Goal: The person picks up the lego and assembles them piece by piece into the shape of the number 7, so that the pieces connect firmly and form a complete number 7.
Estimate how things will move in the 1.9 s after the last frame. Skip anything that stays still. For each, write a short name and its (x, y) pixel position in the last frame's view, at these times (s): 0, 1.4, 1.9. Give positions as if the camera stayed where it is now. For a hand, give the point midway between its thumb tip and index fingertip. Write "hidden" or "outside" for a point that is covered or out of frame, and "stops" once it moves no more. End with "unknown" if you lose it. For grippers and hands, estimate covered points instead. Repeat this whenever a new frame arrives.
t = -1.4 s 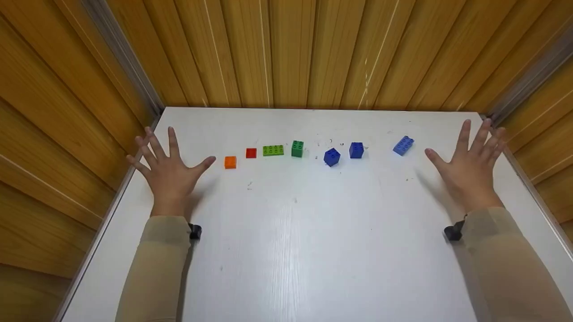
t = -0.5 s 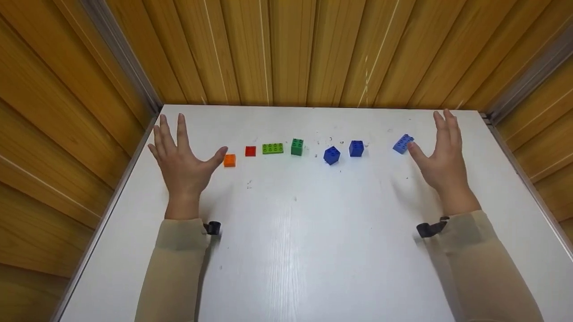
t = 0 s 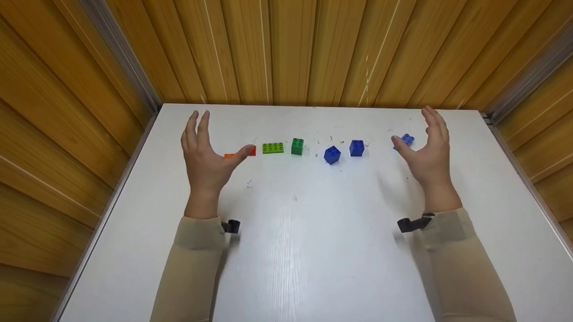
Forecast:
left hand: (235, 130) (282, 120) (291, 131)
right hand: (413, 125) (387, 124) (374, 132)

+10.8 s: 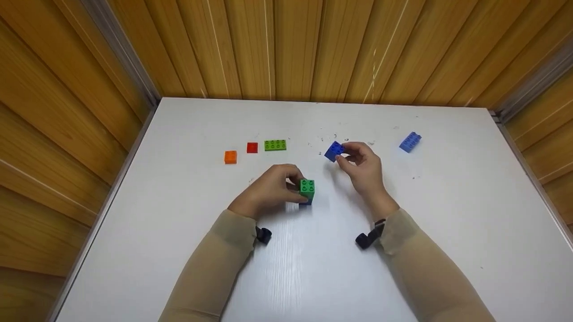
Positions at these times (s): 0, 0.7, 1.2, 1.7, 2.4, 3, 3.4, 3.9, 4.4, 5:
dark blue lego block: (334, 151) (323, 161) (314, 171) (309, 180) stops
left hand: (311, 198) (312, 198) (312, 197) (311, 197) (311, 197) (310, 197) (310, 198) (310, 198) (310, 198) (292, 173)
right hand: (343, 154) (333, 163) (325, 173) (319, 182) (319, 183) (318, 182) (314, 179) stops

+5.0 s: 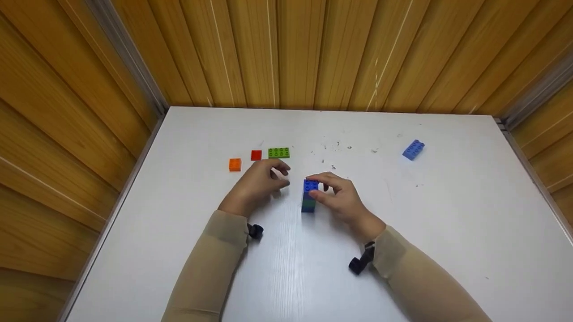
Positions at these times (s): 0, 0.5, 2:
left hand: (295, 181) (279, 156) (292, 160)

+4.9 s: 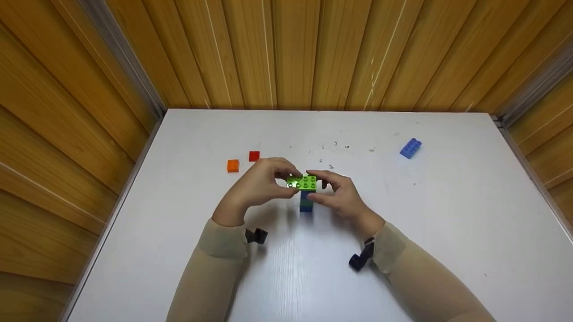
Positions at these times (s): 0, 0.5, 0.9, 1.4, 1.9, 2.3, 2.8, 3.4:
left hand: (305, 188) (305, 188) (305, 189) (305, 188) (280, 163) (259, 144) (257, 147) (262, 155)

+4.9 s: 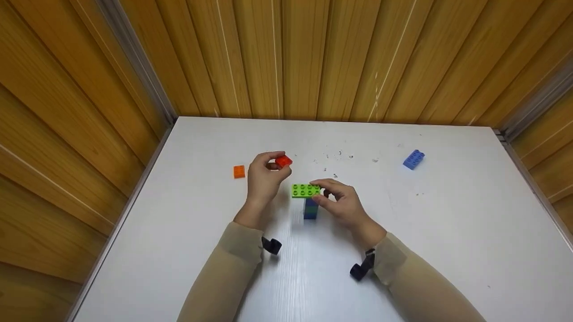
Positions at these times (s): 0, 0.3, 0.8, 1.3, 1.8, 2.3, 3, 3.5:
red lego plate: (284, 161) (283, 166) (281, 177) (282, 183) (285, 188) stops
left hand: (292, 163) (292, 167) (290, 179) (293, 187) (297, 192) (300, 194) stops

